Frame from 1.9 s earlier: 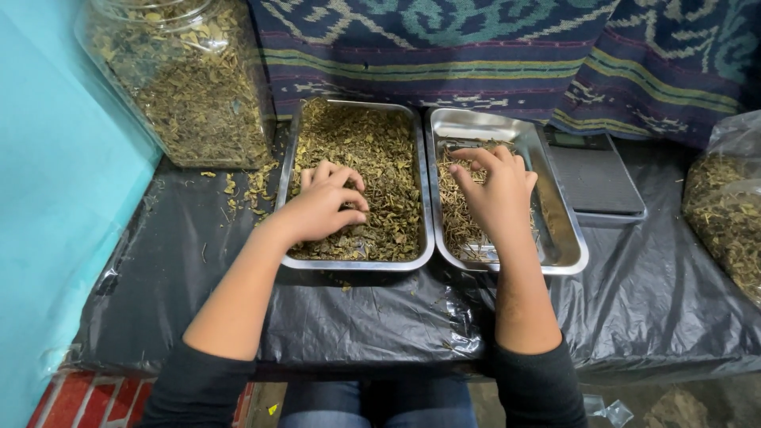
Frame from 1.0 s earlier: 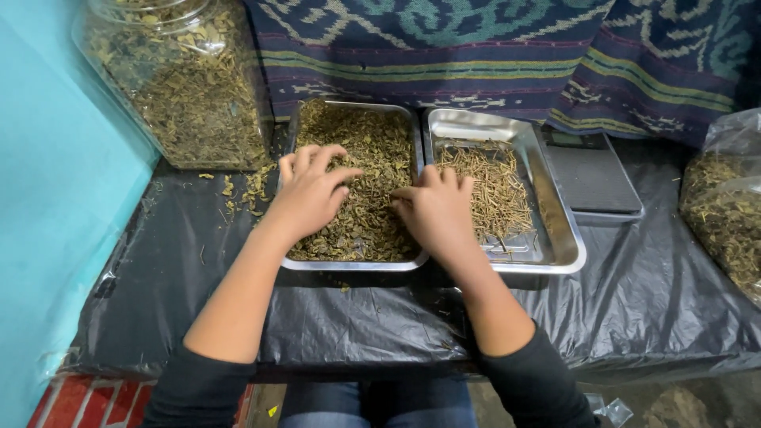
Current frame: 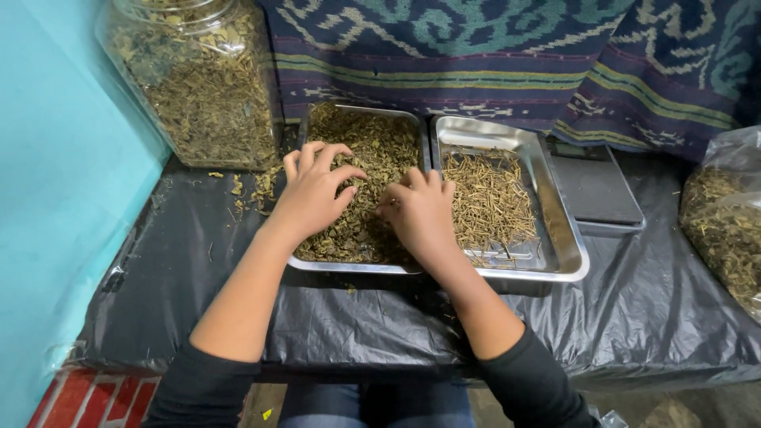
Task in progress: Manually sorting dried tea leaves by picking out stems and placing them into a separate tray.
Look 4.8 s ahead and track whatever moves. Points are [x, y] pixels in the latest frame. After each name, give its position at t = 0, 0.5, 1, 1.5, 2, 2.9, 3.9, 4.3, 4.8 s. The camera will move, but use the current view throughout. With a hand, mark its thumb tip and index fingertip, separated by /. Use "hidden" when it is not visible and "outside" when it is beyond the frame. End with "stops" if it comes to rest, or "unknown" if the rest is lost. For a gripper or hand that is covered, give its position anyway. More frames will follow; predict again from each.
small dried tea stem: [379, 212] [469, 172] hidden hidden hidden hidden hidden hidden hidden
small dried tea stem: hidden hidden [388, 210] [426, 191] hidden hidden hidden hidden hidden
left hand: [353, 189]/[359, 179] [372, 218]/[374, 213] [380, 211]/[377, 211] [341, 178]/[360, 180] [369, 214]/[367, 206] [379, 204]/[375, 202] [367, 192]/[370, 180] [352, 170]/[361, 169] [340, 161]/[350, 157]
right hand: [384, 213]/[388, 207] [472, 175]/[466, 173] [398, 209]/[397, 193] [427, 197]/[426, 188] [410, 222]/[411, 213] [402, 217]/[393, 199] [400, 213]/[400, 208] [393, 222]/[398, 212] [388, 209]/[387, 201]

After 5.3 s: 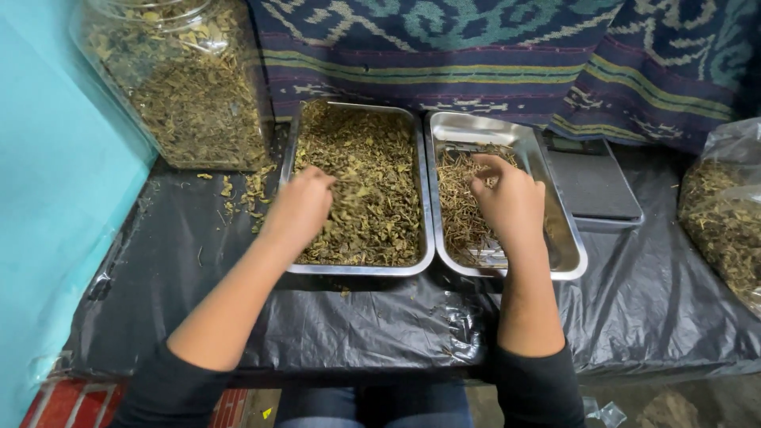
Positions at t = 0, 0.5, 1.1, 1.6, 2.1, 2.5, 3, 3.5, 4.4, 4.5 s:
left hand: [327, 196]/[334, 187] [319, 166]/[331, 158] [339, 197]/[343, 191] [307, 230]/[309, 220] [309, 211]/[312, 214] [315, 204]/[322, 197] [326, 196]/[323, 196] [332, 184]/[329, 183] [323, 173]/[327, 168] [329, 198]/[339, 195]
right hand: [471, 182]/[471, 162] [463, 173]/[455, 162] [389, 198]/[381, 190] [377, 206]/[384, 202] [384, 197]/[400, 197] [479, 167]/[483, 147] [457, 169]/[462, 149] [433, 172]/[434, 155] [387, 197]/[377, 173] [401, 190]/[382, 166]

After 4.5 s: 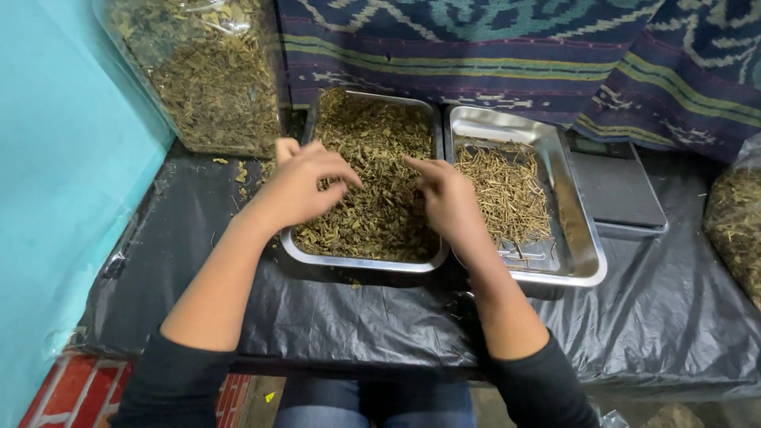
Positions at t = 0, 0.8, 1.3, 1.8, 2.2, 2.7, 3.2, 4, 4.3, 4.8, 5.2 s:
left hand: [345, 189]/[356, 186] [381, 186]/[371, 188] [386, 187]/[383, 179] [389, 195]/[389, 186] [376, 224]/[387, 209] [352, 173]/[355, 164] [390, 213]/[378, 204] [396, 187]/[390, 194] [397, 186]/[388, 198] [403, 198]/[397, 198] [399, 193]/[393, 193]
right hand: [418, 184]/[400, 159] [454, 159]/[444, 143] [411, 184]/[406, 165] [392, 192]/[393, 187] [492, 169]/[498, 154] [482, 169]/[488, 159] [478, 168]/[478, 162] [404, 195]/[402, 185] [409, 189]/[413, 184] [411, 194]/[415, 191] [404, 198]/[406, 190]

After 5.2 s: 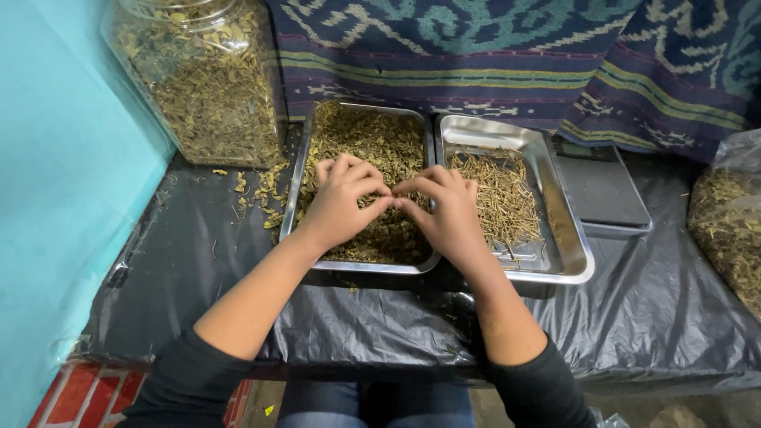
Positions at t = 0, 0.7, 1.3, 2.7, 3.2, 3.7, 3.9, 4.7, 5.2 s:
small dried tea stem: [394, 197] [478, 176] hidden hidden hidden hidden hidden hidden hidden
left hand: [392, 198]/[386, 199] [374, 214]/[383, 208] [371, 191]/[369, 190] [391, 220]/[401, 199] [363, 200]/[375, 188] [378, 213]/[387, 206] [364, 193]/[376, 192] [367, 186]/[377, 177] [358, 205]/[364, 191]
right hand: [396, 203]/[399, 195] [478, 186]/[485, 175] [430, 208]/[428, 204] [445, 204]/[434, 197] [456, 185]/[451, 182] [448, 190]/[444, 186] [447, 189]/[445, 185] [450, 186]/[448, 176] [448, 189]/[443, 178]

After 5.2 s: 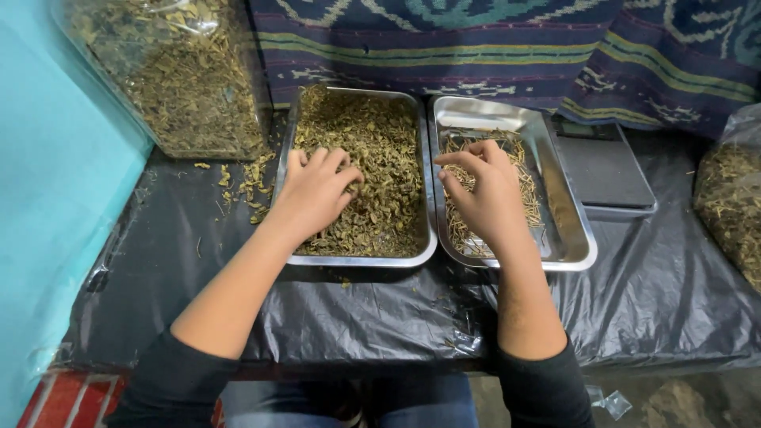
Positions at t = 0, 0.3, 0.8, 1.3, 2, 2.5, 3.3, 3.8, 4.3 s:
left hand: [349, 196]/[355, 181] [360, 180]/[378, 168] [345, 191]/[360, 188] [332, 218]/[345, 203] [330, 188]/[344, 178] [354, 229]/[353, 221] [371, 189]/[364, 193] [349, 186]/[351, 185] [344, 182]/[342, 177]
right hand: [443, 177]/[438, 165] [439, 179]/[434, 168] [430, 184]/[426, 176] [427, 185]/[422, 180] [427, 183]/[424, 178] [428, 182]/[426, 177] [416, 187]/[412, 183] [443, 171]/[449, 175] [452, 179]/[463, 178]

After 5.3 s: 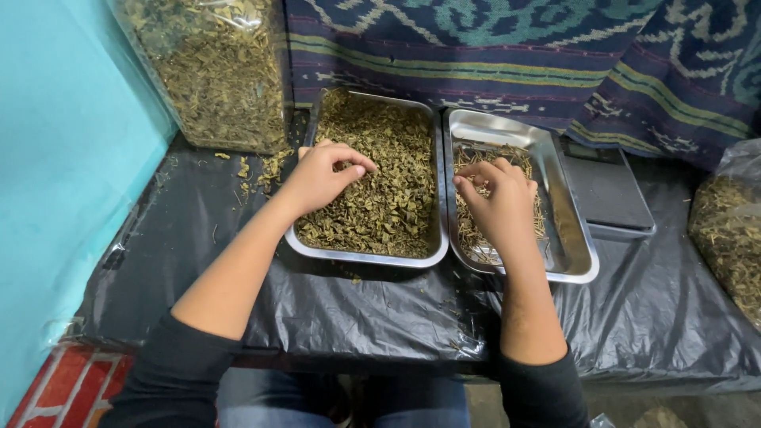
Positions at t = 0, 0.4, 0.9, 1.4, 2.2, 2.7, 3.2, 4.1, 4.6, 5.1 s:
small dried tea stem: hidden hidden hidden hidden hidden [380, 192] [407, 193] [507, 167] hidden hidden
left hand: [362, 170]/[371, 170] [351, 164]/[365, 156] [366, 179]/[388, 162] [359, 189]/[376, 199] [370, 190]/[375, 190] [376, 193]/[374, 192] [404, 192]/[402, 186] [374, 221]/[381, 220] [380, 210]/[372, 212] [382, 195]/[380, 194]
right hand: [455, 183]/[459, 181] [457, 183]/[458, 181] [455, 184]/[456, 179] [460, 181]/[459, 178] [456, 183]/[456, 179] [455, 182]/[455, 178] [405, 205]/[399, 194] [508, 174]/[509, 170] [499, 172]/[499, 169] [432, 199]/[437, 197]

